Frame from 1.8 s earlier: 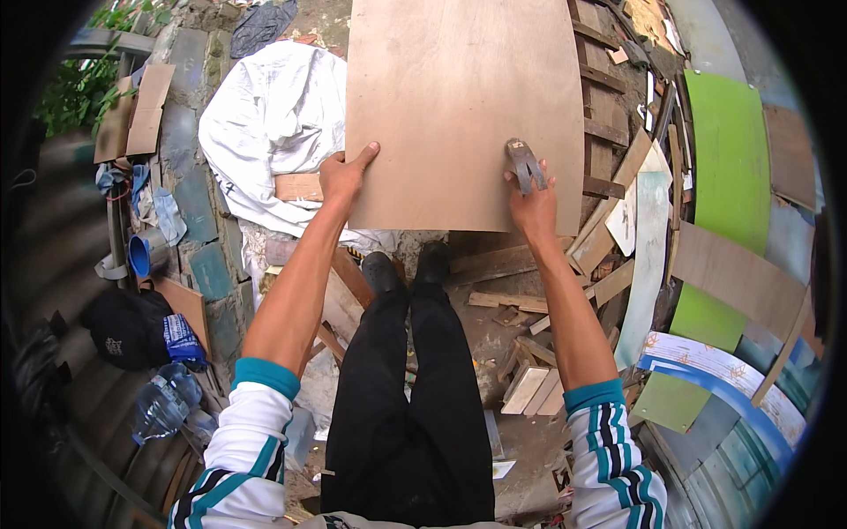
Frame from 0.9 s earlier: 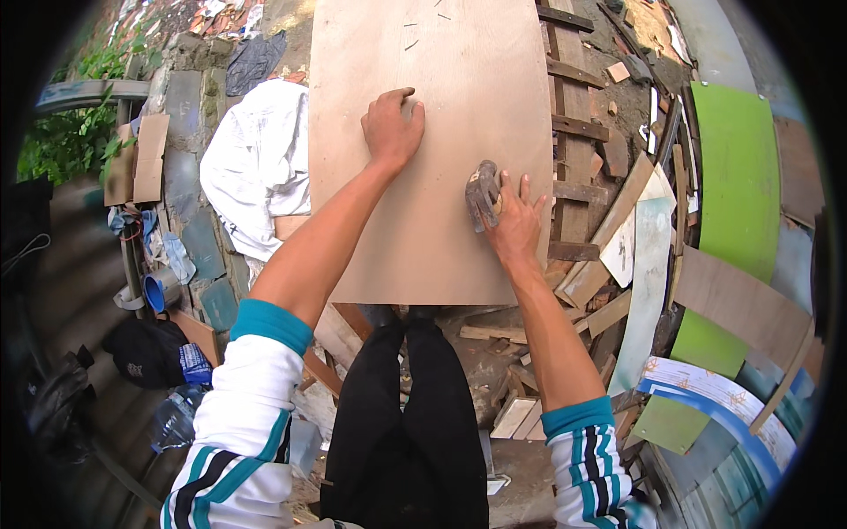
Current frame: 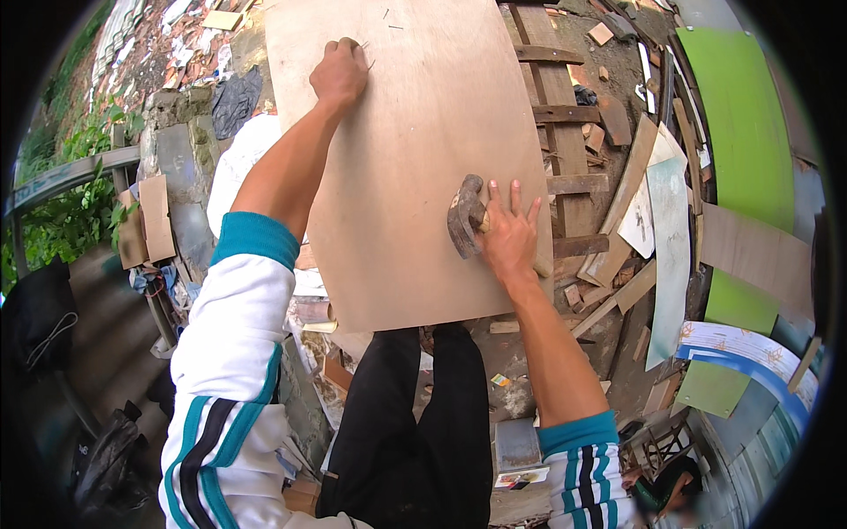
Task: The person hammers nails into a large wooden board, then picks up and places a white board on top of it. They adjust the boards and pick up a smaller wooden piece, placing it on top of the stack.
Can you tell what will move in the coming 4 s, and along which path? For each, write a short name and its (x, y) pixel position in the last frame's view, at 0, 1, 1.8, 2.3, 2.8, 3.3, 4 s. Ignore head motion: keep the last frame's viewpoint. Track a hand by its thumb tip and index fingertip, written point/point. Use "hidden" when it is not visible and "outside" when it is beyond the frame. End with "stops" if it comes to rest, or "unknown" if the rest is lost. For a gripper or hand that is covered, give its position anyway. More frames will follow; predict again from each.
claw hammer with wooden handle: (467, 218) (466, 210) (539, 306) (524, 305) (523, 308) (585, 302) (573, 263)
small metal nail: (364, 45) (415, 342) (525, 265) (545, 252) stops
left hand: (361, 47)/(353, 48) (419, 331)/(415, 343) (518, 251)/(511, 237) (538, 241)/(535, 232) (535, 238)/(535, 230) (539, 246)/(541, 239) (540, 247)/(543, 242)
right hand: (479, 230)/(487, 205) (478, 228)/(486, 215) (533, 313)/(561, 290) (526, 315)/(542, 299) (524, 317)/(539, 301) (567, 299)/(573, 289) (554, 273)/(563, 257)

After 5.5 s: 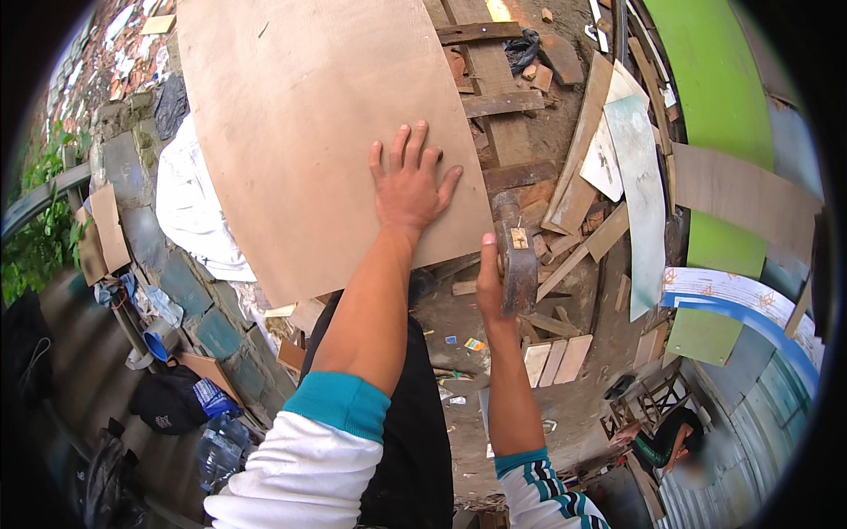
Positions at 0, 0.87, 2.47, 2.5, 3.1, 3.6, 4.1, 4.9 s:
claw hammer with wooden handle: (516, 251) (501, 213) (501, 199) (504, 202) (528, 209) (430, 154) (416, 181) (419, 166)
small metal nail: (262, 29) (262, 29) (262, 29) (262, 29) (262, 29) (262, 29) outside (285, 120)
left hand: (459, 170)/(436, 156) (453, 170)/(440, 157) (442, 163)/(439, 147) (442, 165)/(439, 150) (419, 211)/(417, 177) (340, 195)/(342, 172) outside (295, 122)/(295, 109)
right hand: (487, 231)/(487, 245) (491, 228)/(490, 235) (496, 219)/(498, 211) (495, 221)/(497, 214) (494, 211)/(507, 207) (432, 174)/(447, 145) (433, 195)/(441, 184) (433, 187)/(442, 166)

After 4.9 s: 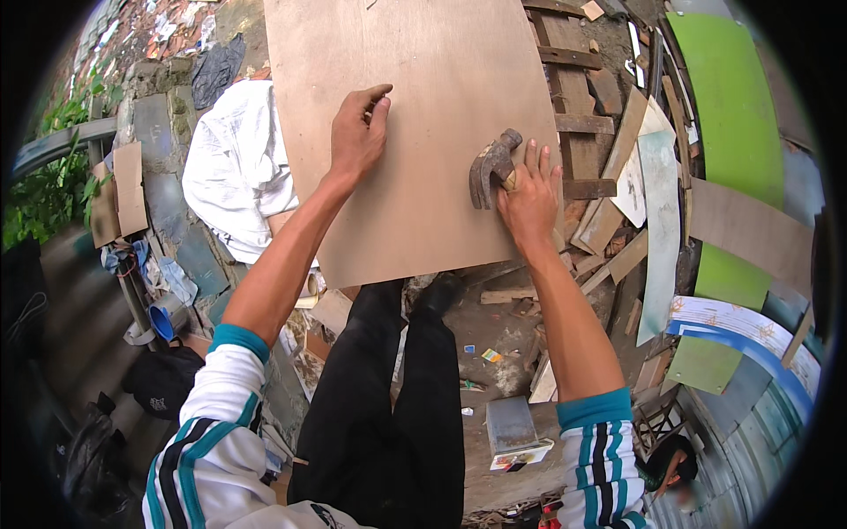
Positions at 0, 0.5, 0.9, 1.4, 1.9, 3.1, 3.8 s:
claw hammer with wooden handle: (494, 167) (477, 238) (477, 253) (476, 254) (478, 253) (471, 263) (471, 266)
small metal nail: (388, 93) (414, 190) (437, 187) (437, 191) stops
left hand: (391, 99)/(389, 87) (414, 188)/(410, 179) (434, 183)/(429, 174) (432, 187)/(429, 178) (437, 189)/(434, 183) (429, 193)/(429, 187) (429, 197)/(431, 192)
right hand: (503, 188)/(515, 170) (490, 252)/(497, 235) (494, 265)/(499, 255) (494, 265)/(498, 256) (497, 267)/(501, 259) (492, 271)/(496, 272) (493, 274)/(496, 274)

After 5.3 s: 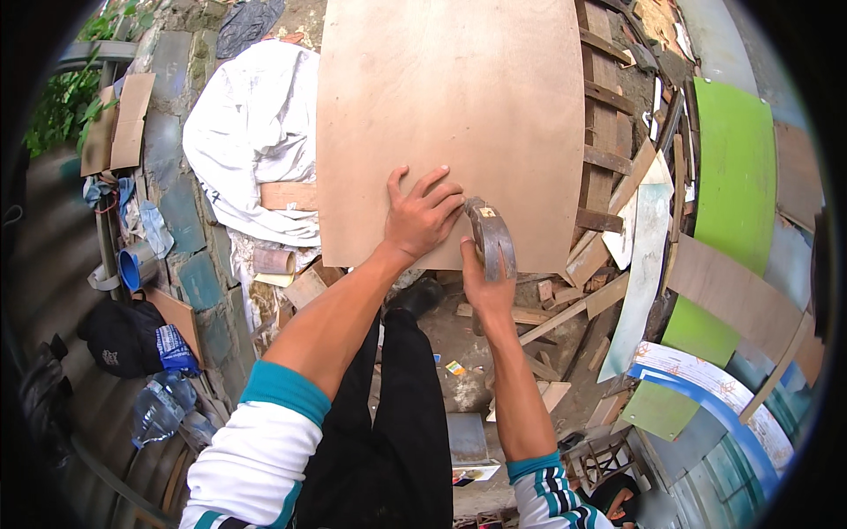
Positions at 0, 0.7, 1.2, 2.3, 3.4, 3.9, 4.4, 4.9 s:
claw hammer with wooden handle: (490, 238) (503, 226) (535, 213) (496, 220) (523, 229) (501, 229) (492, 218) (488, 215)
left hand: (458, 208)/(459, 201) (459, 205)/(460, 199) (422, 187)/(425, 164) (428, 191)/(432, 167) (423, 193)/(429, 169) stops
right hand: (469, 238)/(471, 245) (479, 234)/(485, 227) (496, 227)/(506, 236) (475, 230)/(484, 218) (479, 232)/(484, 227) (478, 235)/(482, 235) (479, 230)/(482, 234) (481, 225)/(483, 225)

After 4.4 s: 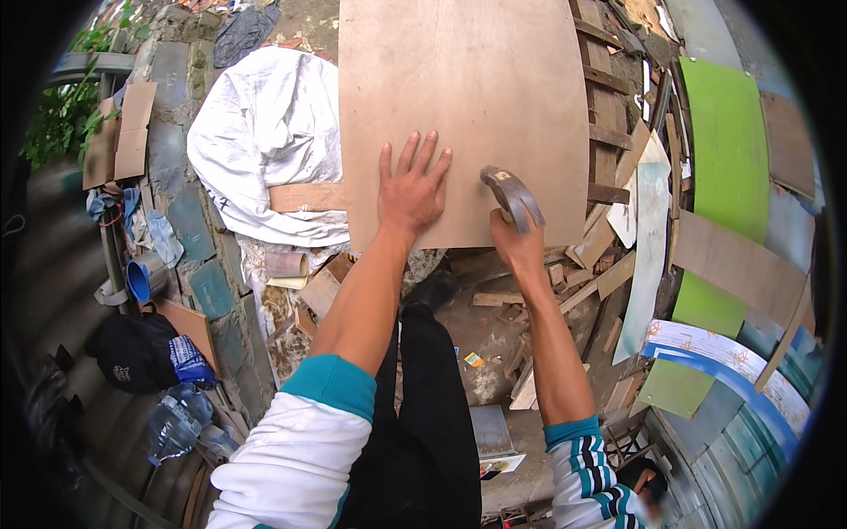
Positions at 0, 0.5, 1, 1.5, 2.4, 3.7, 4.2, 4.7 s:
claw hammer with wooden handle: (511, 196) (506, 194) (505, 200) (500, 269) (532, 378) (523, 131) (524, 111) (522, 112)
left hand: (440, 176)/(448, 153) (439, 175)/(447, 151) (440, 173)/(444, 147) (475, 215)/(486, 175) (423, 277)/(398, 257) (459, 226)/(394, 164) (454, 236)/(388, 184) (454, 235)/(385, 186)
right hand: (501, 208)/(502, 212) (501, 203)/(502, 204) (494, 219)/(501, 220) (490, 293)/(493, 293) (522, 383)/(524, 382) (522, 154)/(537, 156) (522, 126)/(546, 128) (522, 127)/(546, 129)

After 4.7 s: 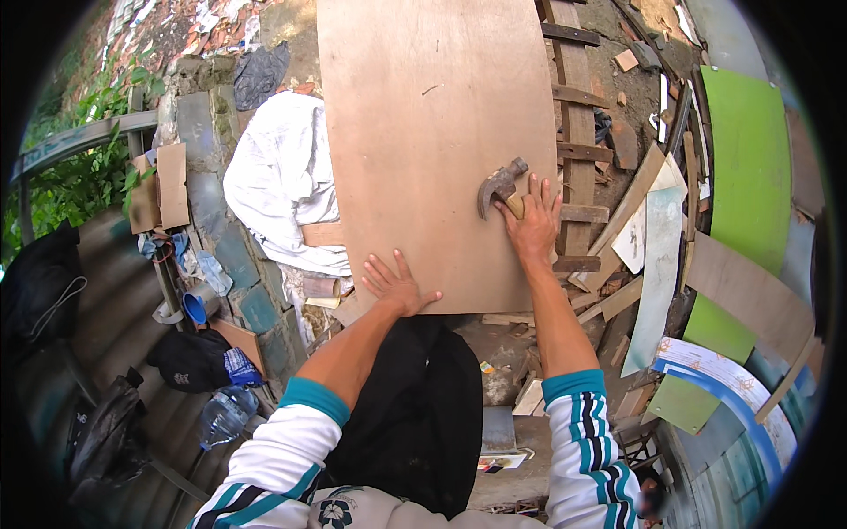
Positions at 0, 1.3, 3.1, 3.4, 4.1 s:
claw hammer with wooden handle: (502, 188) (486, 218) (481, 353) (512, 354) (497, 354)
left hand: (443, 294)/(389, 252) (466, 216)/(427, 146) (539, 227)/(519, 189) unknown
right hand: (500, 204)/(524, 203) (482, 243)/(500, 234) (475, 367)/(485, 362) (503, 363)/(512, 362) (486, 367)/(488, 372)

